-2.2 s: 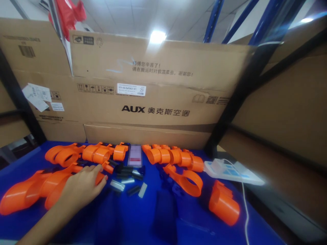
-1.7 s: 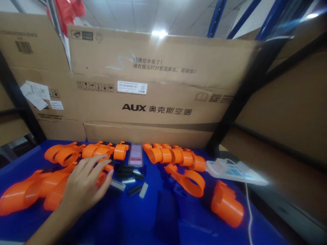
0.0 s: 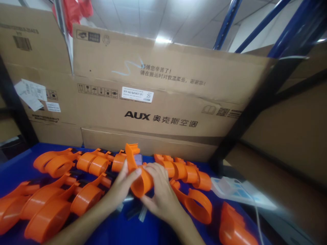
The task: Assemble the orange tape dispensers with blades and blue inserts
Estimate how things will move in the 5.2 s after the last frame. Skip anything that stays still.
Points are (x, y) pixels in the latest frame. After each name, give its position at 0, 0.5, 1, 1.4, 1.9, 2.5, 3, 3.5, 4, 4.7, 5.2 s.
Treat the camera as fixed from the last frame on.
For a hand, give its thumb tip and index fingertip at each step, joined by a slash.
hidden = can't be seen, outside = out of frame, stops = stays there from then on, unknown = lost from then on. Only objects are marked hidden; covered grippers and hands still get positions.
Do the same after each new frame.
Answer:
orange tape dispenser: (139, 176) (130, 190) (130, 194) (124, 200) (126, 206) (127, 204) (129, 206) (130, 208) (129, 206) (130, 209) (126, 207)
metal blade: (143, 214) (143, 214) (146, 212) (151, 174) (154, 168) (151, 168) (151, 169) (151, 170) (145, 165) (143, 168) (139, 164)
left hand: (139, 167)/(136, 153) (125, 173)/(131, 167) (128, 174)/(132, 169) (130, 167)/(133, 182) (133, 169)/(134, 175) (133, 168)/(136, 176) (135, 170)/(136, 176) (136, 173)/(137, 175) (135, 171)/(136, 173) (135, 173)/(137, 173) (134, 170)/(135, 170)
right hand: (143, 191)/(144, 167) (150, 212)/(142, 202) (156, 215)/(153, 211) (155, 177)/(155, 175) (157, 171)/(158, 166) (156, 171)/(156, 168) (156, 171)/(155, 169) (155, 172)/(154, 168) (155, 171)/(154, 167) (154, 174)/(151, 171) (150, 176)/(145, 174)

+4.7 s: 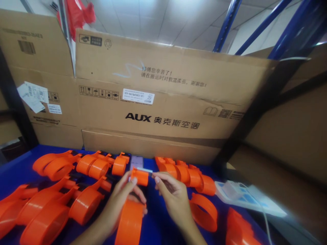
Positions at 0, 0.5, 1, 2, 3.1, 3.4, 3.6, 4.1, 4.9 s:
orange tape dispenser: (131, 214) (127, 212) (130, 215) (136, 219) (130, 216) stops
black curved clip: hidden hidden (139, 196) (145, 178) (136, 173) stops
small blue insert: hidden hidden hidden hidden hidden hidden (150, 196) (153, 176) (145, 180)
right hand: (155, 177)/(152, 173) (152, 179)/(146, 177) (144, 199)/(145, 197) (152, 185)/(150, 179) (151, 200)/(147, 194) (151, 201)/(148, 195) (152, 201)/(148, 192) (153, 180)/(150, 171) (146, 188)/(145, 179)

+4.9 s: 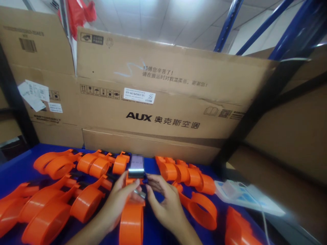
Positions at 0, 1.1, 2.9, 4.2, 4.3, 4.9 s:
orange tape dispenser: (132, 216) (134, 219) (111, 193) (121, 210) (123, 212) (131, 220)
black curved clip: (136, 174) (141, 179) hidden hidden hidden hidden
small blue insert: (146, 180) (151, 184) (109, 154) (120, 166) (122, 168) (134, 178)
large blue insert: hidden hidden hidden (143, 187) (148, 176) (148, 180)
left hand: (140, 179)/(138, 176) (143, 185)/(142, 176) (108, 153)/(122, 150) (120, 164)/(130, 161) (123, 166)/(132, 163) (135, 173)/(138, 169)
right hand: (147, 187)/(146, 178) (157, 179)/(154, 178) outside (153, 189)/(148, 189) (158, 181)/(155, 178) (155, 176)/(151, 178)

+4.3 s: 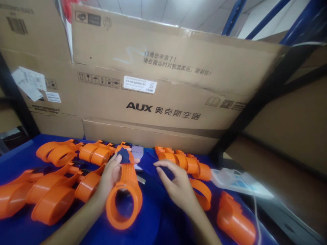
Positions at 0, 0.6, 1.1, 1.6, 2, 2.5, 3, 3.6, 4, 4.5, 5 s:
orange tape dispenser: (125, 194) (134, 202) (142, 190) (153, 191) (157, 189) (158, 187) (155, 177) (146, 162) (144, 162) (155, 178) (143, 179)
black curved clip: hidden hidden hidden hidden hidden hidden hidden hidden hidden (133, 158) (122, 152)
small blue insert: (124, 156) (135, 165) (134, 159) (135, 170) (134, 168) (134, 167) hidden hidden hidden hidden hidden
large blue insert: (149, 163) (148, 166) (156, 160) (152, 170) (151, 167) (150, 166) (154, 165) (148, 171) (146, 171) (147, 161) (135, 162)
left hand: (125, 153)/(133, 151) (136, 160)/(139, 157) (135, 159)/(136, 159) (138, 173)/(136, 163) (137, 170)/(135, 161) (138, 170)/(136, 160) (137, 169)/(132, 151) (136, 166)/(129, 151) (136, 166)/(129, 153) (135, 167)/(134, 148) (127, 156)/(126, 153)
right hand: (158, 168)/(155, 164) (156, 163)/(151, 165) (161, 164)/(160, 157) (160, 171)/(156, 166) (160, 169)/(155, 166) (159, 169)/(154, 166) (157, 174)/(157, 155) (150, 179)/(151, 161) (149, 180)/(151, 161) (161, 165)/(154, 162) (149, 191)/(146, 161)

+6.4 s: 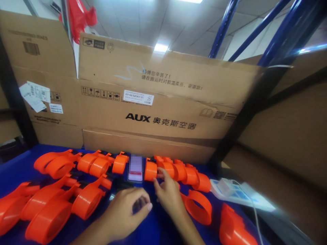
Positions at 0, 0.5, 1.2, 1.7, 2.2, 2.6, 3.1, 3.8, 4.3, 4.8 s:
orange tape dispenser: (165, 167) (165, 167) (168, 171) (172, 164) (155, 173) (131, 179) (125, 182) (115, 185) (113, 184) (116, 187)
metal blade: (140, 193) (140, 193) (140, 193) (140, 193) (140, 193) (140, 193) (140, 193) (137, 192) (139, 193) (142, 186)
left hand: (149, 204)/(150, 206) (148, 198)/(149, 201) (146, 195)/(147, 199) (146, 194)/(147, 198) (133, 174)/(132, 162) (126, 168)/(126, 161) (123, 167)/(125, 165) (116, 164)/(121, 172) (115, 163)/(120, 172) (119, 166)/(124, 173)
right hand: (157, 178)/(156, 167) (170, 180)/(168, 165) (167, 179)/(165, 163) (169, 173)/(170, 157) (153, 187)/(153, 169) (150, 190)/(149, 166) (156, 178)/(151, 164) (144, 197)/(144, 199) (145, 196)/(144, 196) (148, 186)/(148, 192)

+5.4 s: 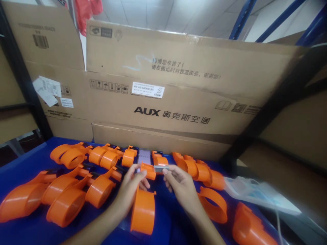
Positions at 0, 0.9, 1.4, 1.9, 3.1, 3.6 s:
orange tape dispenser: (144, 204) (139, 202) (140, 202) (141, 206) (142, 206) (134, 198)
metal blade: (161, 168) (162, 167) (162, 167) (159, 169) (153, 166) (143, 157)
left hand: (145, 169)/(145, 168) (143, 166)/(141, 169) (144, 166)/(143, 172) (148, 169)/(147, 175) (146, 170)/(147, 175) (139, 163)/(138, 168)
right hand: (163, 168)/(163, 171) (164, 168)/(161, 170) (163, 169)/(160, 173) (161, 171)/(159, 178) (165, 172)/(163, 183) (159, 176)/(154, 166)

